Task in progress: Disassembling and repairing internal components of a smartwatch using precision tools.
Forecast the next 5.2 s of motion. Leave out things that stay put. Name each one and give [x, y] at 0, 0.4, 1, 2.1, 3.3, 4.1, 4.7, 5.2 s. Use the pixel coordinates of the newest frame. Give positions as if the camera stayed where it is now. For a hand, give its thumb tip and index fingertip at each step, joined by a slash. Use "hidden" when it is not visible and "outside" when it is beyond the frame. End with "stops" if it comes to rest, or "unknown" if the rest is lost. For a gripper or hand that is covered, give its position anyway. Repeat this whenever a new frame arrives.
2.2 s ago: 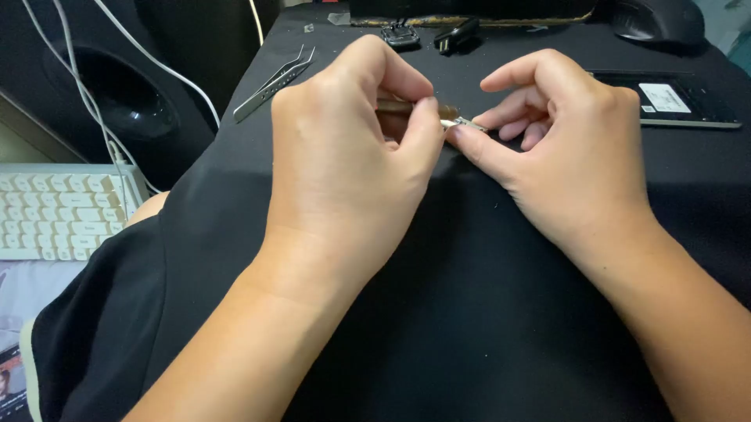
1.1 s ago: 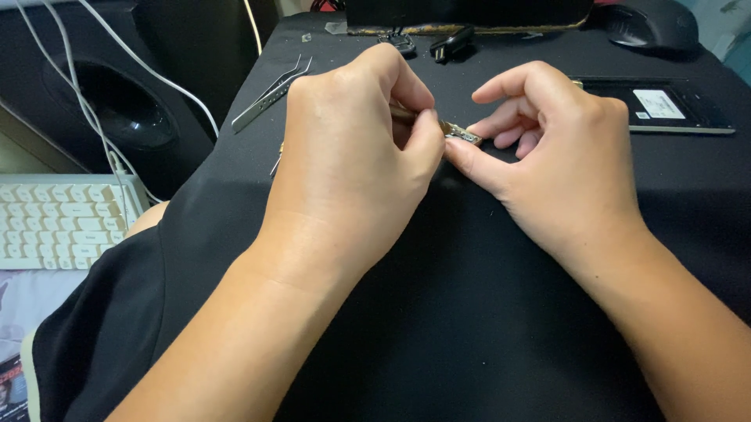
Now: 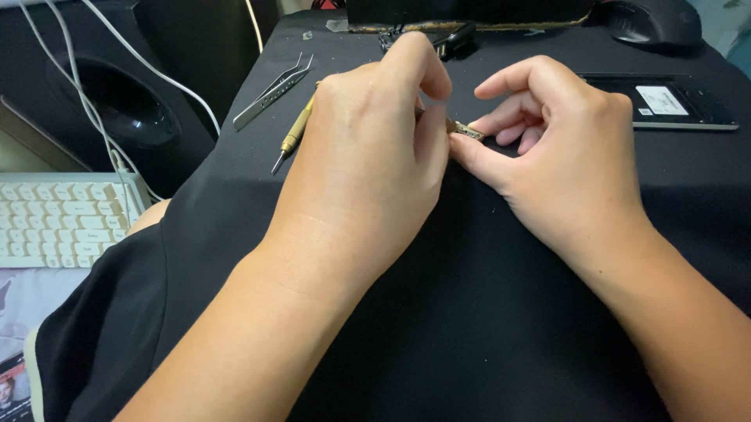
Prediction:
gold smartwatch case: [465, 130] [465, 131] [453, 135] [454, 125] [477, 133] [483, 128] [474, 137] [472, 136]
curved metal tweezers: [272, 93] [272, 93] [272, 93] [272, 93] [367, 78] [383, 74] [425, 88] [419, 94]
brass precision screwdriver with red-ringed cap: [419, 114] [416, 115] [346, 111] [320, 139] [313, 173] hidden hidden hidden
tiny metal watch button piece: hidden [413, 98] [413, 98] [413, 98] [413, 98] [434, 90] [478, 106] [469, 113]
left hand: [417, 114]/[433, 99] [427, 113]/[426, 96] [356, 92]/[350, 82] [315, 144]/[328, 138] [365, 75]/[373, 78] [387, 77]/[393, 79] [419, 82]/[433, 87] [414, 90]/[429, 92]
right hand: [448, 146]/[478, 103] [445, 141]/[479, 103] [447, 153]/[462, 112] [420, 143]/[458, 109] [456, 150]/[465, 103] [452, 137]/[466, 103] [490, 99]/[461, 126] [477, 107]/[472, 127]

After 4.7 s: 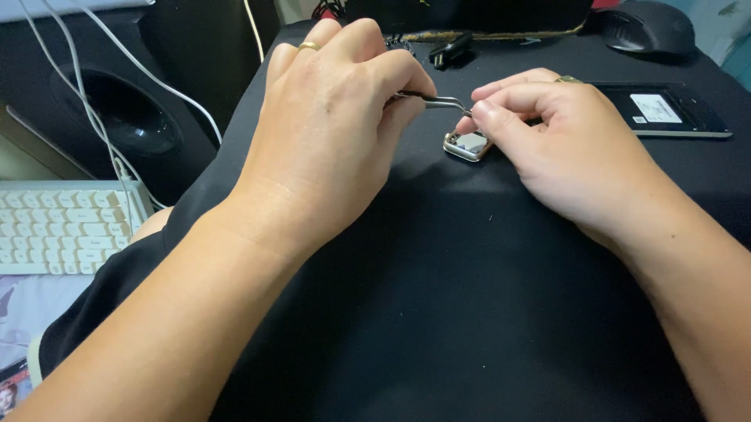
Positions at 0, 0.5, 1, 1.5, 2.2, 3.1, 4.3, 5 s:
gold smartwatch case: [468, 144] [466, 143] [466, 143] [472, 139] [485, 110] [485, 117] [487, 122] [487, 123]
curved metal tweezers: [417, 98] [410, 104] [409, 109] [385, 113] [414, 90] [444, 102] [433, 97] [456, 83]
tiny metal watch button piece: [471, 115] [462, 121] [458, 124] [434, 107] [471, 77] [496, 99] [494, 95] hidden
left hand: [413, 91]/[426, 96] [408, 99]/[423, 101] [409, 104]/[419, 110] [377, 114]/[389, 109] [406, 93]/[420, 79] [434, 103]/[448, 102] [437, 106]/[447, 93] [473, 108]/[484, 106]
right hand: [483, 107]/[455, 134] [470, 115]/[465, 135] [465, 121]/[467, 135] [446, 155]/[458, 125] [469, 119]/[480, 103] [474, 115]/[471, 103] [473, 118]/[511, 95] [475, 118]/[510, 91]

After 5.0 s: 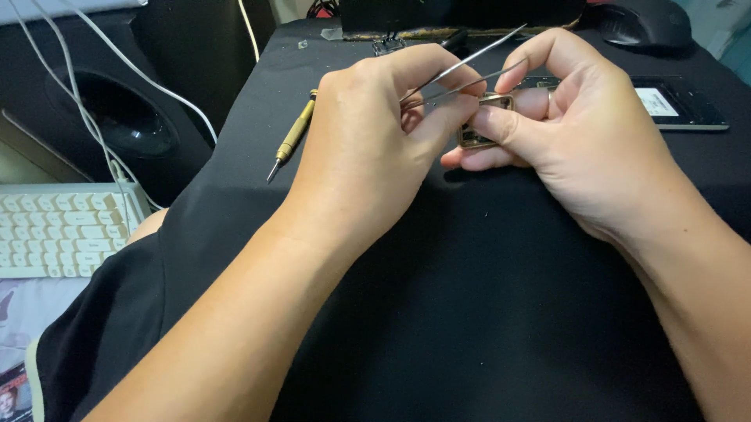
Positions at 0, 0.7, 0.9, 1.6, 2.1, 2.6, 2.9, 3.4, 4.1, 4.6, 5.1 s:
curved metal tweezers: [452, 81] [437, 50] [406, 89] [412, 111] [413, 111] stops
left hand: [469, 106]/[481, 104] [424, 65]/[424, 58] [418, 95]/[416, 92] [432, 117]/[433, 115] [430, 118]/[430, 117] [435, 119]/[434, 121] [433, 117]/[430, 121] [436, 118]/[434, 119] stops
right hand: [472, 116]/[507, 88] [461, 125]/[481, 108] [459, 128]/[478, 115] [462, 129]/[491, 112] stops

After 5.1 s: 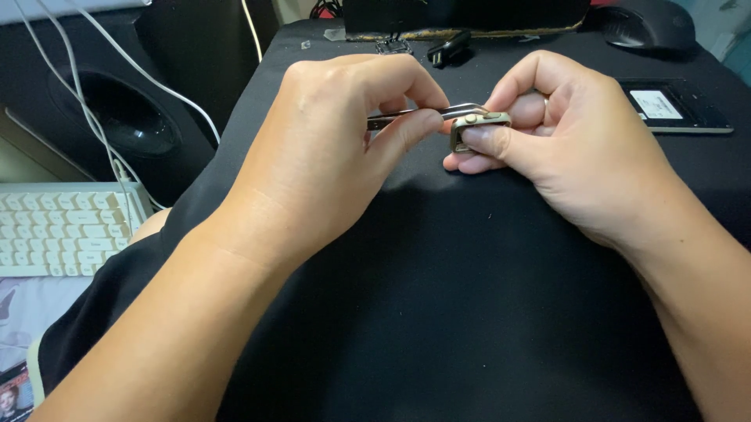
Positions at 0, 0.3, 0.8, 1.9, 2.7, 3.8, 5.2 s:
gold smartwatch case: [479, 130] [479, 129] [479, 130] [480, 128] [490, 120] [497, 120] [496, 121]
curved metal tweezers: [422, 114] [423, 113] [422, 115] [421, 111] [470, 112] [481, 83] [471, 95]
left hand: [444, 116]/[437, 122] [444, 115]/[438, 121] [441, 120]/[436, 120] [442, 121]/[432, 113] [477, 116]/[476, 120] [478, 104]/[435, 133] [486, 103]/[432, 132]
right hand: [466, 131]/[494, 115] [466, 130]/[493, 116] [466, 130]/[493, 116] [464, 128]/[497, 113] [471, 125]/[495, 113] [470, 134]/[487, 100] [468, 135]/[490, 102]

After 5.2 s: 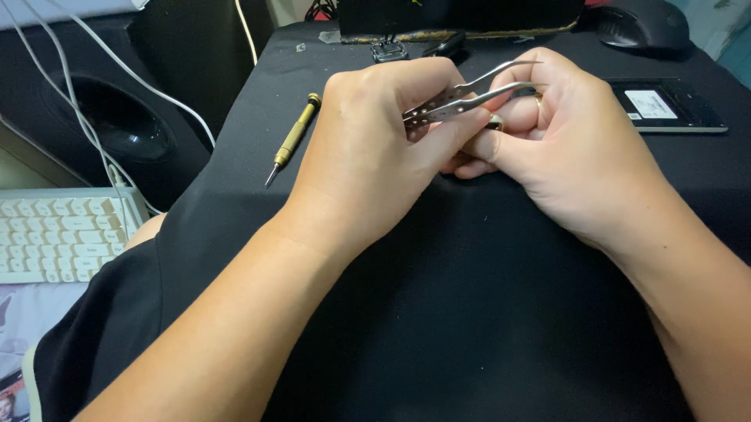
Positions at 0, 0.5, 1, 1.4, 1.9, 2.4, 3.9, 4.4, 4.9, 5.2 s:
gold smartwatch case: [490, 124] [490, 123] [490, 124] [490, 124] [491, 123] [491, 124] [474, 135] stops
curved metal tweezers: [465, 98] [459, 93] [465, 86] [456, 83] [459, 77] [457, 79] [421, 108] stops
left hand: [480, 107]/[427, 137] [475, 117]/[433, 136] [471, 119]/[456, 132] [479, 111]/[474, 121] [480, 111]/[481, 123] [478, 122]/[472, 118] [442, 115]/[434, 121] [437, 116]/[432, 123] stops

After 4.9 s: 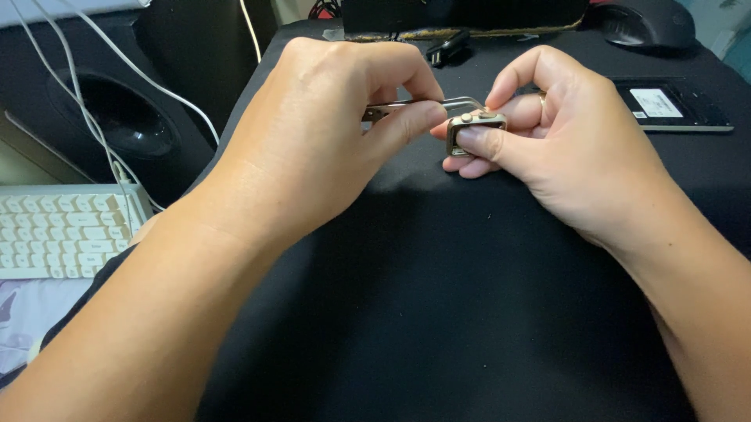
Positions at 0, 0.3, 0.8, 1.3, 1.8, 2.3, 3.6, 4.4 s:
curved metal tweezers: [420, 104] [419, 105] [419, 106] [419, 106] [419, 105] [416, 107] [412, 86] [472, 63]
left hand: [437, 113]/[433, 117] [437, 114]/[433, 119] [435, 114]/[432, 119] [438, 113]/[432, 117] [435, 113]/[434, 120] [434, 118]/[426, 126] [438, 107]/[409, 101] [473, 88]/[431, 119]

